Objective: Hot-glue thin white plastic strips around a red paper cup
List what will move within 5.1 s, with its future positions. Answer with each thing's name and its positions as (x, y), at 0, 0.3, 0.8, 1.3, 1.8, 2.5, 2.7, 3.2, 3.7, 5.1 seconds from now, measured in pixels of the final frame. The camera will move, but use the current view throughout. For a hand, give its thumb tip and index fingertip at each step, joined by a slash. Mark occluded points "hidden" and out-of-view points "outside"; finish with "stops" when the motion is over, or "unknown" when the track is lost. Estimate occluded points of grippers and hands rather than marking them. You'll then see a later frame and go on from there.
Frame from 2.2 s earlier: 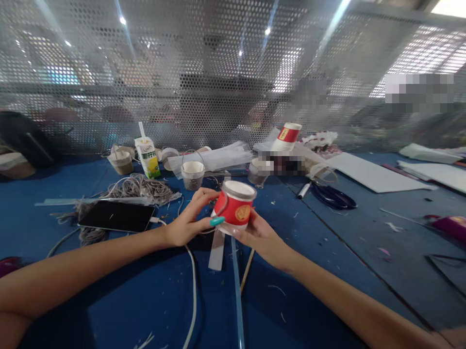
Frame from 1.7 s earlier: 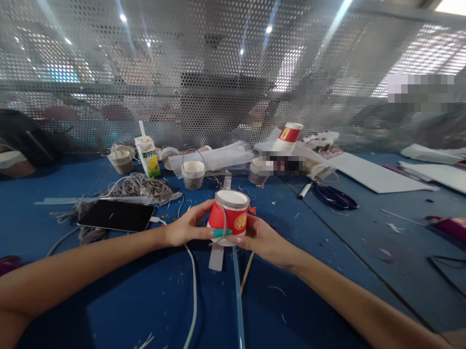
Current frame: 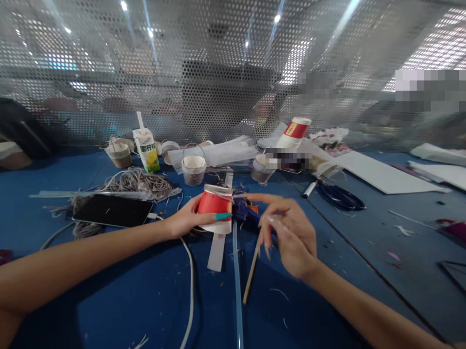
left hand: (220, 217)/(222, 199) (220, 222)/(222, 203) (218, 223)/(225, 203) (216, 231)/(223, 205) (208, 228)/(227, 208) (205, 216)/(221, 203) (207, 211)/(220, 200) (210, 230)/(225, 210) stops
right hand: (271, 216)/(268, 219) (253, 233)/(245, 243) (288, 211)/(275, 232) (259, 234)/(246, 246) (271, 219)/(257, 238) (281, 206)/(290, 203) (263, 226)/(264, 216) (249, 245)/(231, 234) (258, 239)/(238, 237) (280, 205)/(269, 219)

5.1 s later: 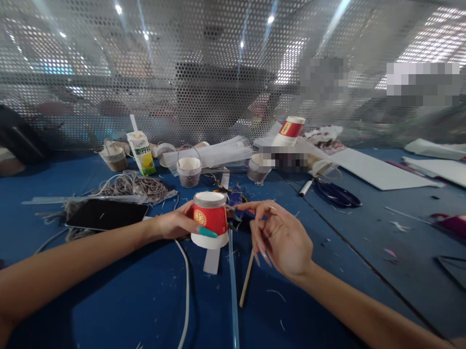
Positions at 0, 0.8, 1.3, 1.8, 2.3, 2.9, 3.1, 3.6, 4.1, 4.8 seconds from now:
red paper cup with yarn-wrapped base: (210, 219) (211, 216) (211, 212) (212, 212) (212, 206) (212, 207) (209, 204) (207, 205) (211, 206) (210, 213)
left hand: (201, 232)/(223, 211) (207, 228)/(223, 209) (206, 223)/(219, 208) (215, 227)/(222, 207) (210, 219)/(216, 196) (215, 221)/(215, 197) (208, 215)/(213, 194) (207, 218)/(214, 201) (210, 220)/(218, 200) (202, 228)/(222, 205)
right hand: (273, 205)/(262, 219) (233, 268)/(227, 261) (237, 246)/(232, 246) (229, 247)/(224, 249) (236, 228)/(231, 231) (234, 237)/(226, 240) (237, 229)/(229, 230) (230, 243)/(227, 248) (230, 247)/(227, 250) (262, 223)/(253, 241)

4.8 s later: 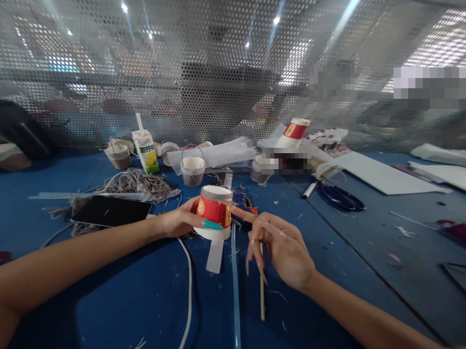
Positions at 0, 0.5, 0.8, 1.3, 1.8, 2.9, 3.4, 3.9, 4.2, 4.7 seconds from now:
red paper cup with yarn-wrapped base: (214, 212) (216, 213) (215, 212) (215, 213) (213, 216) (210, 219) (207, 217) (207, 212) (206, 207) (211, 214)
left hand: (207, 227)/(226, 205) (208, 230)/(225, 209) (209, 229)/(225, 210) (206, 228)/(226, 208) (199, 224)/(223, 215) (198, 218)/(225, 222) (195, 209)/(221, 221) (194, 204)/(224, 214) (193, 198)/(223, 205) (195, 218)/(221, 208)
right hand: (267, 224)/(257, 242) (251, 266)/(231, 256) (241, 256)/(224, 249) (247, 249)/(232, 246) (260, 248)/(244, 248) (258, 253)/(259, 261) (257, 252)/(259, 260) (277, 260)/(271, 273) (271, 256)/(267, 261) (241, 242)/(222, 214)

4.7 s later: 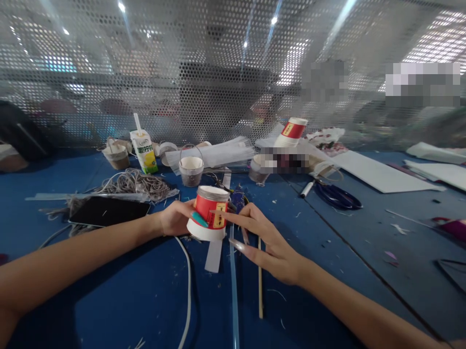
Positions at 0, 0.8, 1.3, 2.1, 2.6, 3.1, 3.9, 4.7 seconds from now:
red paper cup with yarn-wrapped base: (209, 213) (212, 218) (212, 212) (204, 197) stops
left hand: (194, 218)/(219, 208) (199, 224)/(222, 214) (207, 220)/(222, 204) (214, 211)/(205, 186) (200, 217)/(208, 185) (175, 184)/(178, 173) (157, 184)/(159, 183) (158, 148)/(157, 153)
right hand: (239, 241)/(220, 214) (245, 237)/(227, 215) (263, 213)/(249, 205) (240, 221)/(241, 182) (238, 230)/(248, 173) (237, 233)/(262, 169) (240, 207)/(240, 203) (198, 160)/(200, 150)

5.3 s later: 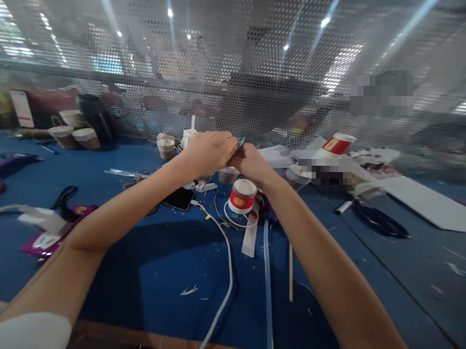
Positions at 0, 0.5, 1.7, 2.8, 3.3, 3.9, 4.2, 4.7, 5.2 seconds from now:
red paper cup with yarn-wrapped base: (242, 196) (242, 196) (242, 196) (242, 196) (242, 196) (242, 196) (242, 196) (322, 332) (249, 188)
loose length of grey yarn: (231, 154) (228, 160) (229, 181) (234, 155) (230, 160) (282, 134) (254, 169) (253, 172) (310, 122)
left hand: (232, 145)/(226, 149) (237, 144)/(231, 140) (223, 174)/(222, 184) (214, 163)/(210, 175) (220, 154)/(219, 161) (211, 162)/(211, 159) (308, 301)/(328, 273) outside/(342, 306) (237, 191)/(269, 181)
right hand: (224, 160)/(221, 159) (222, 157)/(225, 164) (234, 178)/(247, 184) (243, 161)/(254, 173) (229, 170)/(236, 180) (272, 129)/(271, 145) (250, 159)/(257, 168) (248, 163)/(256, 171) (310, 109)/(314, 135)

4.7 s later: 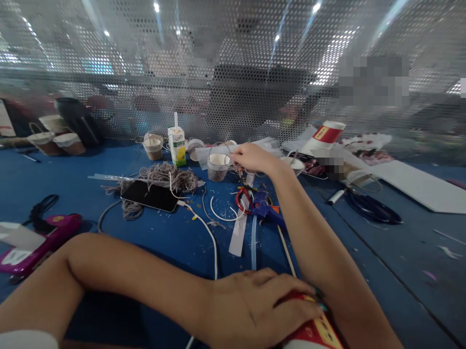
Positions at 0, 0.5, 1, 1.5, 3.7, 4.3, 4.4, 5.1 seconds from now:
red paper cup with yarn-wrapped base: (309, 328) (238, 183) (222, 196) (227, 198) (223, 183) stops
loose length of grey yarn: (237, 167) (284, 108) (282, 166) (298, 184) (211, 233) (211, 232) (211, 232) (236, 235)
red-handled scissors: (244, 199) (244, 199) (244, 199) (244, 199) (245, 193) (324, 209) (324, 212) hidden
left hand: outside/(324, 302) (221, 188)/(252, 175) (217, 193)/(248, 183) (244, 198)/(254, 173) (221, 209)/(218, 215) (238, 203)/(229, 213) (241, 202)/(230, 212) (242, 190)/(236, 207)
right hand: (232, 157)/(240, 165) (283, 94)/(288, 122) (277, 146)/(284, 160) (287, 153)/(290, 166) (241, 192)/(244, 187) (312, 197)/(322, 192) (307, 194)/(319, 191) (256, 190)/(254, 191)

